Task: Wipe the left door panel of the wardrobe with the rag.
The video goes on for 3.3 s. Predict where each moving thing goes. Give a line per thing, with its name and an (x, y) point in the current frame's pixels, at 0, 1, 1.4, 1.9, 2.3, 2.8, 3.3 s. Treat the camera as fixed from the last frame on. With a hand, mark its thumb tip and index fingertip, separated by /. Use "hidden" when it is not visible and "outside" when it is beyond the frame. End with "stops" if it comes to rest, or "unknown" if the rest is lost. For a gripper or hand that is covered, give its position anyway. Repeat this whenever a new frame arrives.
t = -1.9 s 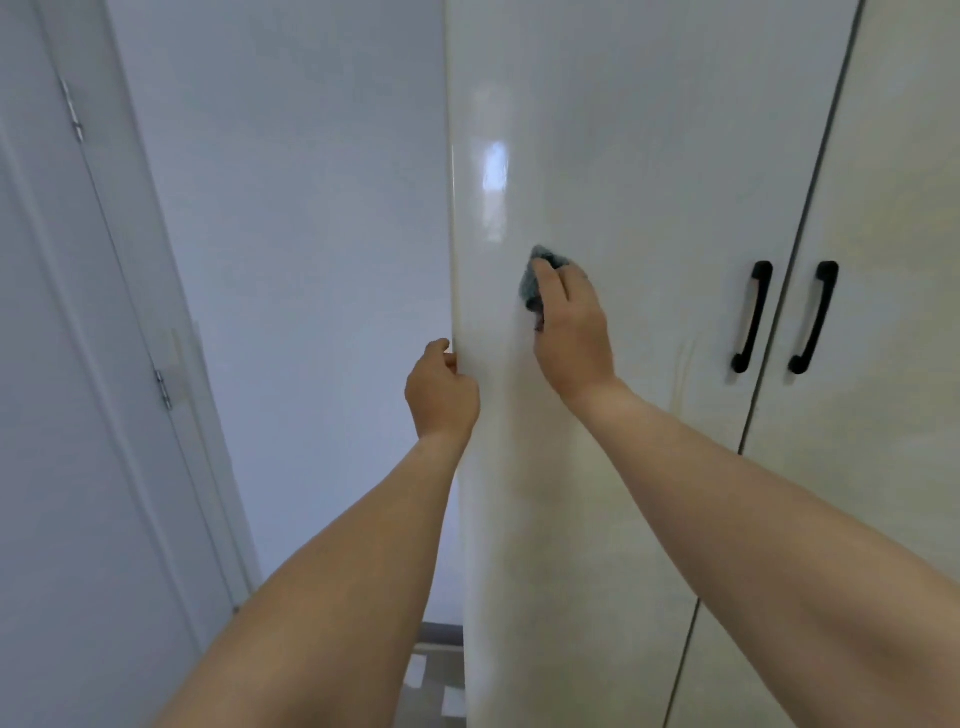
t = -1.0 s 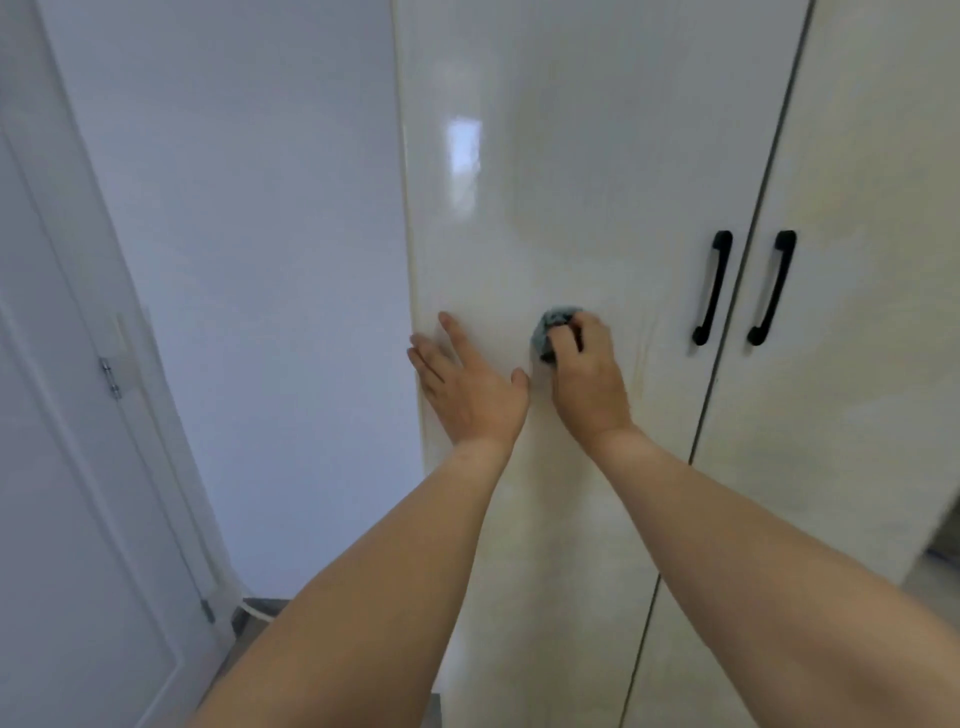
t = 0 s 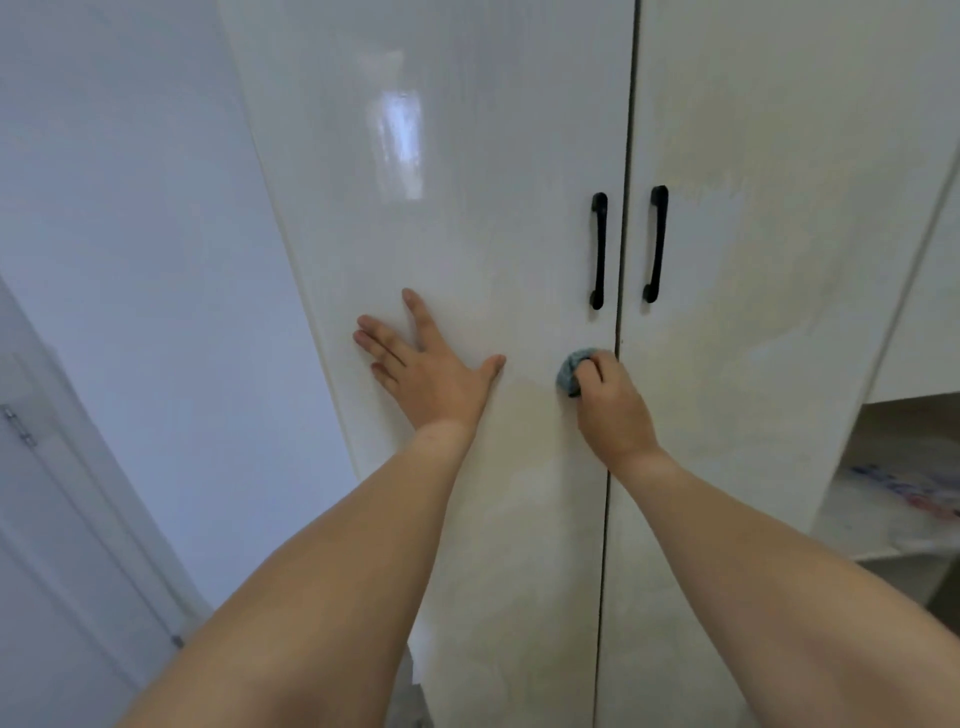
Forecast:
blue-green rag: (578, 372) (486, 377) (401, 375) (336, 307) (440, 329) (516, 371) (495, 421)
left hand: (502, 353)/(395, 296) (358, 408)/(303, 363) (334, 426)/(336, 376) (311, 427)/(317, 385) (348, 436)/(320, 381) (407, 440)/(363, 409) (383, 468)/(344, 433)
right hand: (590, 385)/(580, 371) (481, 392)/(475, 377) (406, 386)/(405, 382) (346, 332)/(324, 307) (446, 349)/(431, 322) (515, 392)/(517, 361) (498, 439)/(491, 413)

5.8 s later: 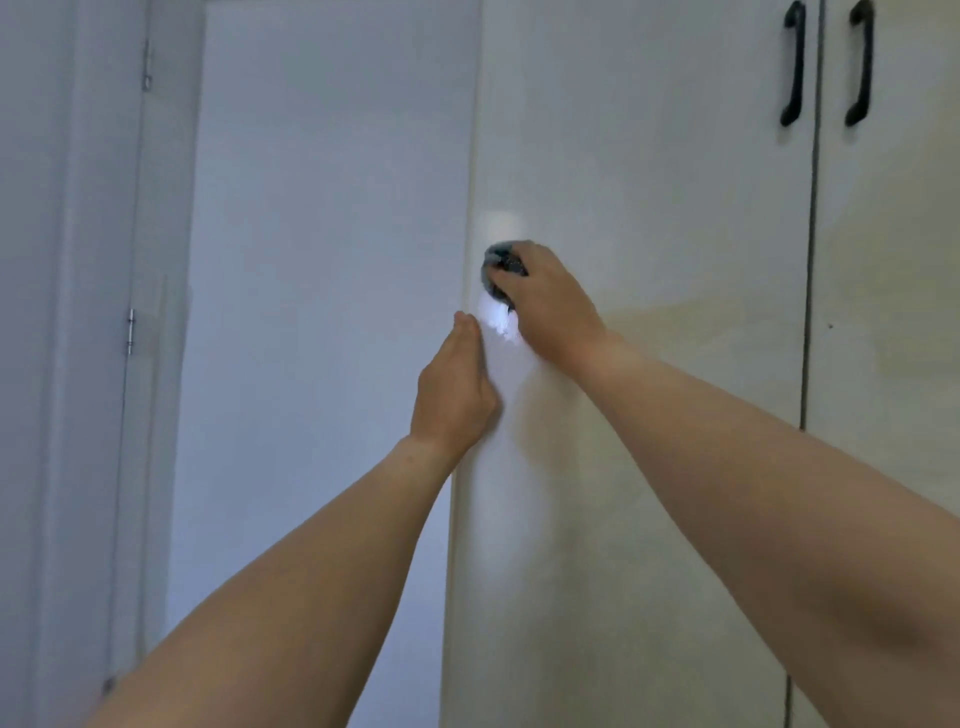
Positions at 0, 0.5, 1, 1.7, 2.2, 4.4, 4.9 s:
blue-green rag: hidden hidden (764, 305) (734, 298) (651, 313) hidden (609, 415)
left hand: (479, 358)/(477, 320) (487, 370)/(480, 325) (591, 366)/(527, 297) (594, 391)/(508, 303) (524, 415)/(466, 334) (457, 480)/(461, 470) (473, 516)/(457, 468)

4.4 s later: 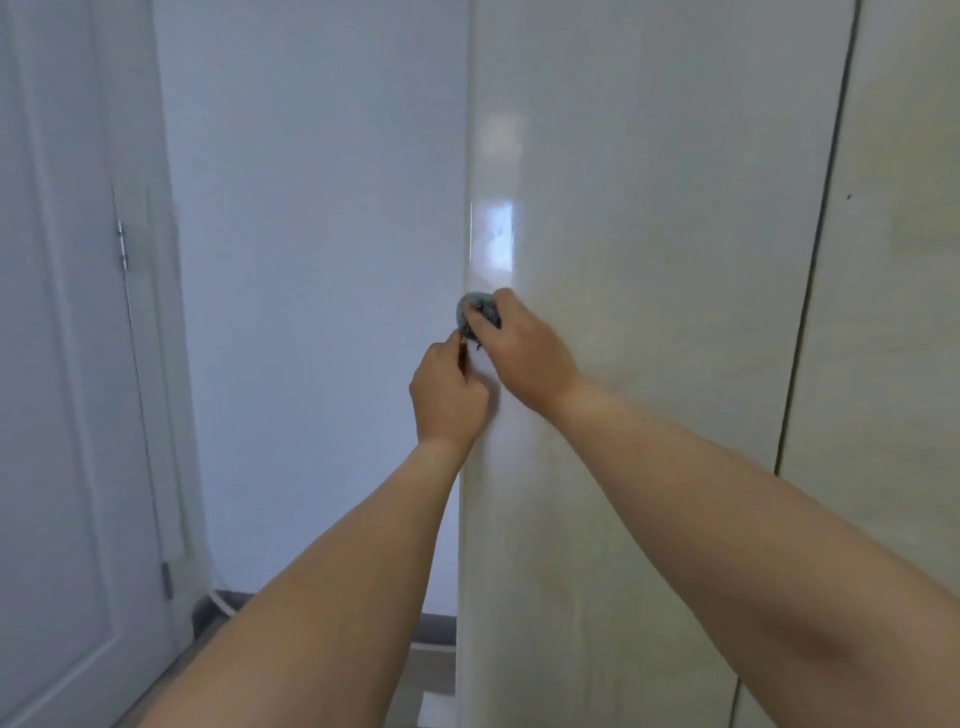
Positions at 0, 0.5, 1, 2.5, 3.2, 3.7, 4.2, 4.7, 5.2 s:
blue-green rag: hidden (616, 294) (600, 278) (478, 286) (572, 410) (742, 418) (613, 481) (505, 421) (536, 471)
left hand: (468, 362)/(471, 354) (484, 394)/(467, 353) (532, 391)/(473, 329) (443, 442)/(438, 402) (484, 447)/(454, 413) (561, 477)/(498, 418) (513, 502)/(476, 427) (466, 500)/(464, 456) (471, 536)/(448, 478)

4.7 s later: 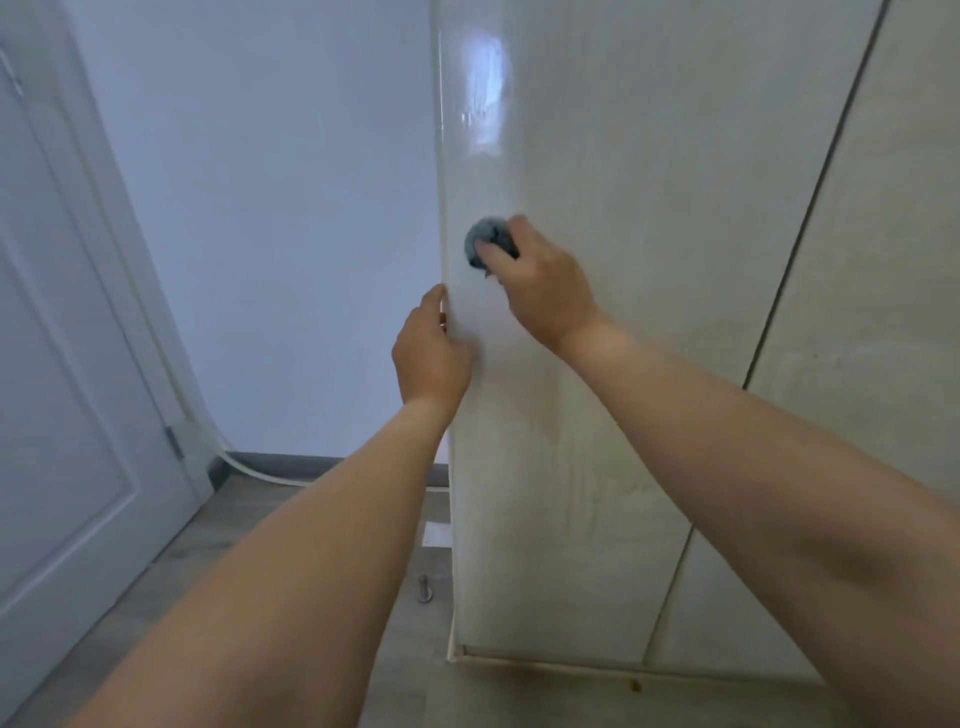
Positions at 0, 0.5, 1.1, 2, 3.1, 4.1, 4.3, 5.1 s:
blue-green rag: (490, 243) (525, 300) (632, 337) (467, 399) (711, 409) (467, 447) (554, 415) (713, 453)
left hand: (450, 333)/(447, 288) (458, 369)/(431, 313) (489, 396)/(457, 333) (442, 411)/(443, 380) (491, 433)/(452, 386) (435, 461)/(432, 414) (461, 470)/(453, 415) (509, 460)/(494, 416)
right hand: (516, 263)/(498, 248) (519, 321)/(520, 304) (635, 356)/(640, 343) (457, 418)/(469, 406) (702, 422)/(712, 409) (457, 458)/(463, 444) (548, 432)/(552, 411) (706, 467)/(711, 455)

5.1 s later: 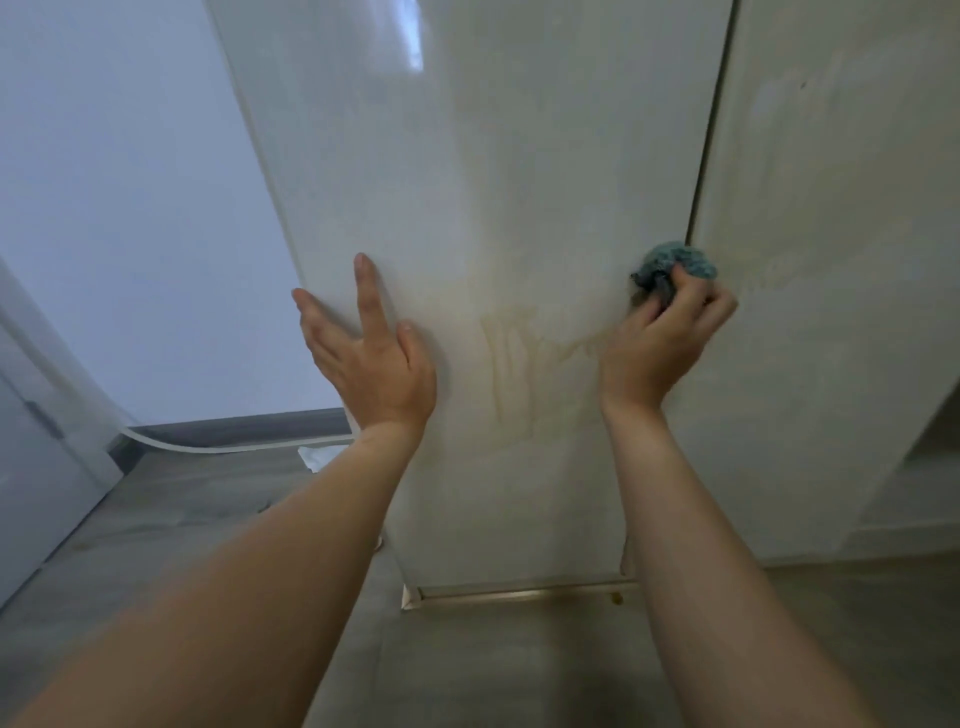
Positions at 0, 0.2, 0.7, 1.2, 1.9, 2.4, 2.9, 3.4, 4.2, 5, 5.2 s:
blue-green rag: (670, 272) (597, 291) (436, 287) (330, 346) (504, 315) (565, 410) (560, 360) (347, 369) (423, 500) (490, 392) (508, 460)
left hand: (395, 326)/(358, 260) (393, 325)/(354, 260) (321, 360)/(285, 296) (302, 396)/(288, 342) (418, 426)/(347, 366) (424, 418)/(352, 366) (389, 435)/(332, 372) (344, 451)/(330, 400) (412, 520)/(418, 513) (472, 426)/(472, 398) (500, 486)/(506, 471)
right hand: (662, 292)/(668, 277) (599, 306)/(602, 291) (431, 314)/(431, 285) (323, 363)/(326, 371) (506, 337)/(510, 316) (564, 426)/(571, 409) (558, 387)/(561, 368) (332, 398)/(340, 369) (437, 505)/(434, 503) (503, 409)/(500, 394) (521, 471)/(521, 468)

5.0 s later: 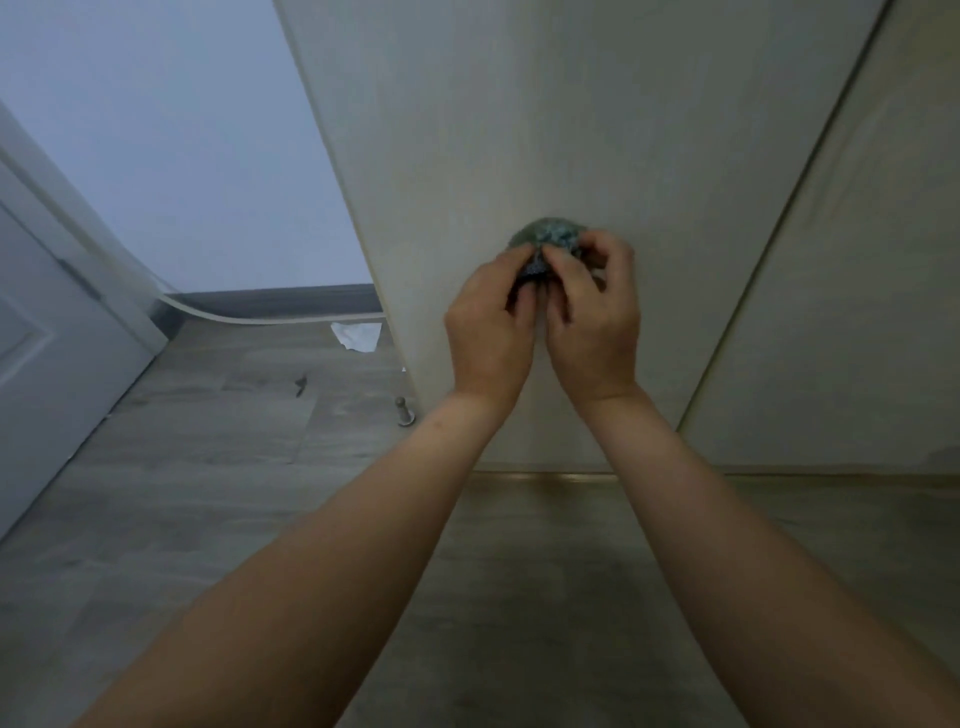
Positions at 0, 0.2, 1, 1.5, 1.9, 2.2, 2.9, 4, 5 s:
blue-green rag: (547, 246) (559, 336) (707, 294) (654, 331) (578, 350) (535, 398) (426, 329) (469, 425) (500, 438)
left hand: (521, 289)/(524, 253) (546, 364)/(555, 348) (671, 323)/(679, 298) (636, 353)/(642, 335) (562, 365)/(567, 347) (523, 413)/(526, 398) (411, 342)/(411, 328) (457, 439)/(462, 427) (488, 447)/(492, 438)
right hand: (562, 268)/(559, 250) (573, 349)/(572, 346) (728, 310)/(717, 301) (660, 356)/(659, 348) (580, 368)/(581, 362) (541, 411)/(541, 411) (416, 342)/(434, 339) (473, 436)/(473, 435) (509, 447)/(509, 449)

